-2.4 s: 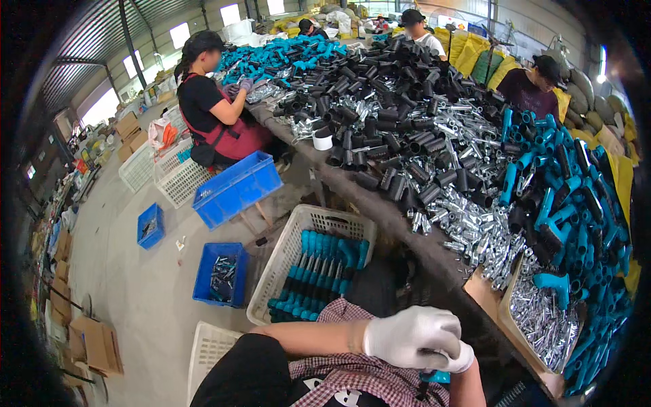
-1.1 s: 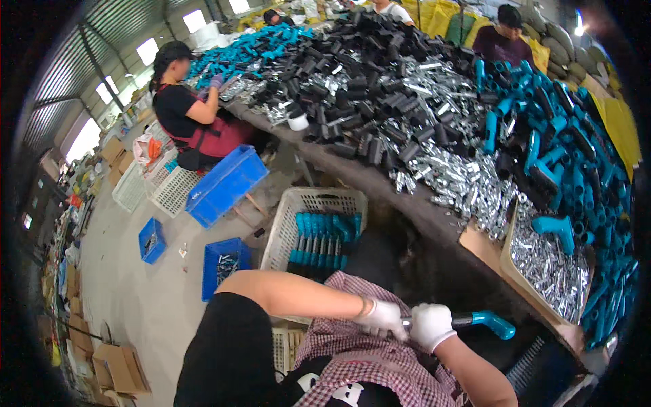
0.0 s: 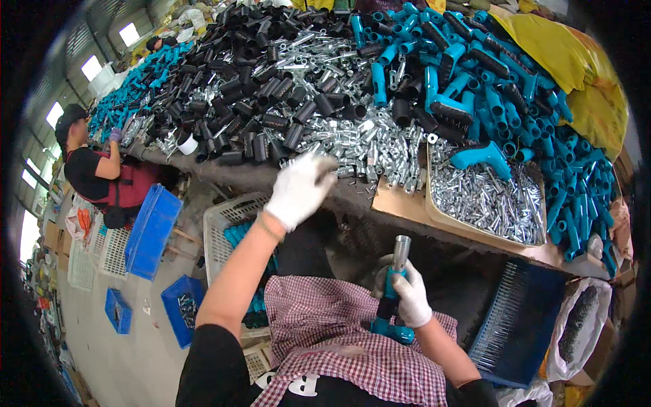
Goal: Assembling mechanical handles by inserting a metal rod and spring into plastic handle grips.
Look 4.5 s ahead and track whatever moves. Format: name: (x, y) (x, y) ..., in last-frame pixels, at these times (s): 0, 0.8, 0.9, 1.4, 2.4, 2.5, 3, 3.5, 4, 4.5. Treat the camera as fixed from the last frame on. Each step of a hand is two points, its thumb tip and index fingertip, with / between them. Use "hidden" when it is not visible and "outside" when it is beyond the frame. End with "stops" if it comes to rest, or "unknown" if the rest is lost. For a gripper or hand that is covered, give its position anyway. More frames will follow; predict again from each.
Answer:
teal and black handle assembly: (390, 297) (399, 294) (398, 296) (401, 307) (404, 310) (403, 310) (404, 316) (405, 312) (411, 317) (408, 311)
silver metal nozzle tip: (328, 168) (335, 257) (334, 258) (336, 282) (353, 300) (356, 302) (356, 301) (361, 303) (357, 297) (352, 292)
left hand: (332, 181)/(334, 169) (335, 261)/(336, 248) (334, 265)/(335, 252) (346, 295)/(343, 273) (347, 306)/(356, 295) (347, 315)/(358, 306) (353, 316)/(367, 306) (350, 315)/(365, 301) (356, 320)/(375, 306) (356, 309)/(362, 281)
right hand: (393, 275)/(382, 259) (364, 293)/(371, 267) (363, 294)/(369, 269) (366, 308)/(367, 287) (378, 314)/(378, 295) (378, 318)/(376, 299) (383, 323)/(378, 311) (380, 319)/(378, 302) (387, 327)/(384, 318) (379, 310)/(382, 296)

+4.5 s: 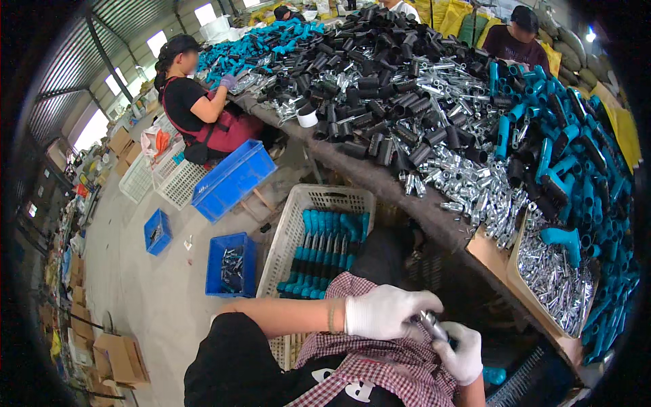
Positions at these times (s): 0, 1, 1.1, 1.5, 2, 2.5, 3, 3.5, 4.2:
teal and black handle assembly: (457, 352) (449, 366) (453, 366) (457, 359) (459, 354) (447, 318) (407, 326) (417, 321) (423, 314)
silver metal nozzle tip: (422, 316) hidden hidden hidden (430, 328) (532, 327) hidden hidden hidden
left hand: (418, 333)/(435, 310) (423, 347)/(427, 333) (406, 364)/(426, 353) (418, 357)/(436, 344) (425, 334)/(431, 321) (402, 330)/(423, 300) (410, 325)/(423, 306) (420, 327)/(425, 309) (432, 320)/(427, 315)
right hand: (431, 342)/(437, 331) (442, 356)/(427, 360) (438, 364)/(429, 361) (433, 358)/(432, 347) (431, 347)/(443, 330) (538, 321)/(521, 321) (416, 306)/(417, 304) (423, 287)/(419, 288) (435, 296)/(436, 292)

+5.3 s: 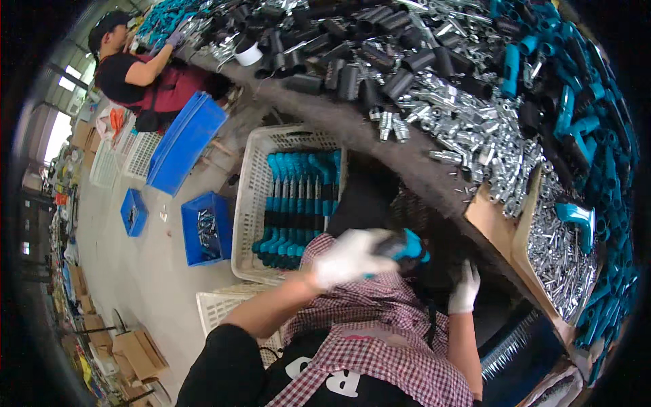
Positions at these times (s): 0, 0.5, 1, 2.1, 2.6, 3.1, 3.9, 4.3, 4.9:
teal and black handle assembly: (405, 248) (278, 185) (319, 185) hidden hidden hidden hidden hidden hidden
silver metal nozzle tip: hidden (311, 206) (331, 239) hidden hidden hidden hidden hidden hidden
left hand: (392, 268)/(388, 235) (266, 194)/(259, 167) (323, 161)/(321, 156) (397, 146)/(402, 128) (481, 132)/(469, 106) (477, 124)/(472, 108) (465, 44)/(454, 19) (480, 69)/(469, 60) (500, 53)/(487, 49)
right hand: (464, 261)/(461, 255) (440, 273)/(441, 268) (438, 282)/(439, 279) (452, 258)/(451, 244) (418, 187)/(415, 178) (425, 181)/(424, 168) (423, 187)/(422, 176) (424, 180)/(421, 172) (433, 177)/(429, 169)

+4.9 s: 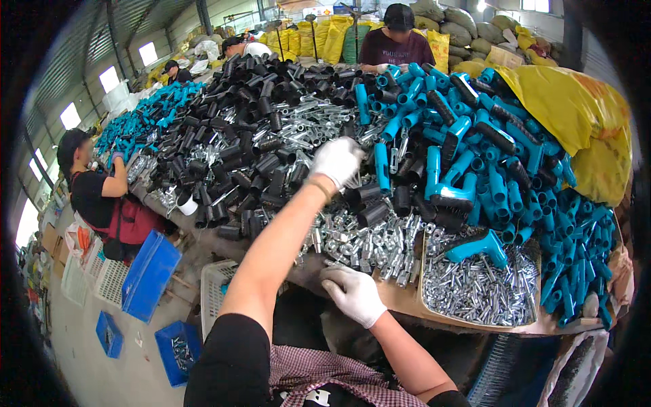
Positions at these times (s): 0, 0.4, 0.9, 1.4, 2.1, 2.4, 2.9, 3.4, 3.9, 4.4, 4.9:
slotted metal tube: hidden hidden (343, 163) (303, 163) (352, 370) (346, 368) (363, 362) (364, 364) (346, 358) (332, 347) (365, 361)
metal plunger with flat link: hidden hidden hidden hidden (338, 373) (337, 340) (322, 342) (360, 364) (341, 356) (321, 344) (358, 358)
small dark coil spring: hidden hidden hidden hidden hidden hidden hidden hidden hidden (459, 303) (394, 370)
left hand: (362, 150)/(355, 150) (339, 158)/(320, 148) (350, 162)/(337, 161) (316, 153)/(301, 160) (355, 348)/(346, 351) (337, 332)/(336, 331) (306, 337)/(314, 327) (358, 381)/(364, 341) (347, 363)/(348, 327) (308, 342)/(306, 313) (352, 360)/(347, 327)
right hand: (327, 282)/(324, 276) (319, 285)/(318, 280) (324, 279)/(324, 276) (342, 279)/(333, 272) (346, 375)/(337, 375) (351, 382)/(354, 370) (368, 367)/(368, 357) (353, 370)/(365, 355) (466, 214)/(483, 213) (452, 299)/(456, 285) (401, 372)/(396, 358)

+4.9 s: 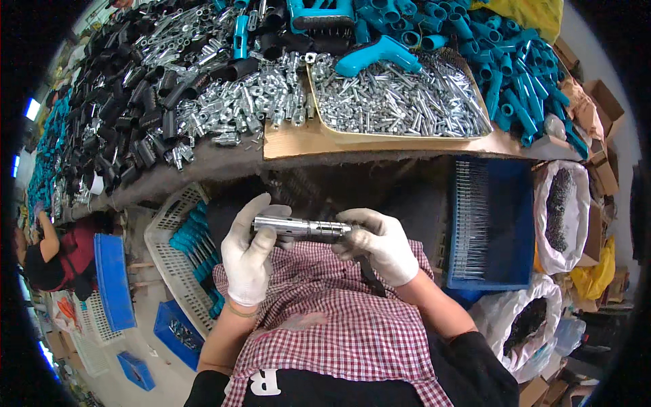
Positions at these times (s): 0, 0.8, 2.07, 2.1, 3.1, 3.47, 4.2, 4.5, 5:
slotted metal tube: (300, 228) (300, 233) (288, 242) (288, 242) (310, 248) (309, 250) (325, 259) (319, 245) (309, 241)
small dark coil spring: (344, 230) (345, 238) (347, 247) (347, 247) (339, 235) (359, 224) (350, 244) hidden hidden
left hand: (271, 227)/(264, 197) (265, 230)/(267, 204) (241, 246)/(240, 208) (241, 246)/(240, 208) (310, 270)/(306, 234) (306, 263)/(303, 240) (337, 266)/(334, 244) (319, 256)/(320, 239) (306, 249)/(304, 234)
right hand: (351, 229)/(341, 216) (345, 249)/(342, 225) (332, 261)/(331, 230) (332, 261)/(331, 230) (338, 237)/(334, 235) (378, 204)/(371, 197) (358, 244)/(355, 230) (477, 227)/(477, 223) (461, 257)/(463, 251)

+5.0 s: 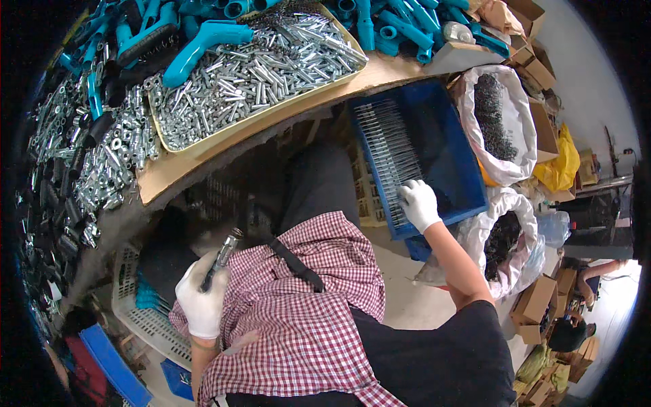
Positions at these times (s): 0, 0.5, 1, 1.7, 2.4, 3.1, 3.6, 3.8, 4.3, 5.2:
slotted metal tube: (221, 260) (217, 266) (171, 271) (177, 277) (193, 304) (205, 309) (209, 299) (209, 295) (176, 284) (165, 285)
thin metal rod with thick end: (405, 199) (397, 184) (201, 274) (205, 284) (231, 241) (219, 281) (218, 277) (217, 275) (181, 260) (166, 258)
teal plastic handle grip: (95, 96) (95, 96) (95, 96) (95, 96) (95, 96) (95, 96) (95, 96) (95, 96) (95, 96) (88, 69)
left hand: (222, 270)/(214, 256) (218, 277)/(210, 262) (187, 288)/(163, 269) (185, 293)/(171, 275) (199, 314)/(185, 300) (217, 314)/(204, 300) (218, 307)/(204, 291) (218, 300)/(204, 285) (181, 295)/(169, 282) (171, 293)/(157, 281)
right hand: (401, 201)/(400, 194) (400, 189)/(403, 181) (205, 272)/(198, 257) (216, 282)/(217, 271) (243, 234)/(239, 223) (217, 301)/(219, 269) (210, 255)/(202, 265) (207, 256)/(199, 261) (144, 80)/(135, 79) (93, 70)/(84, 62)

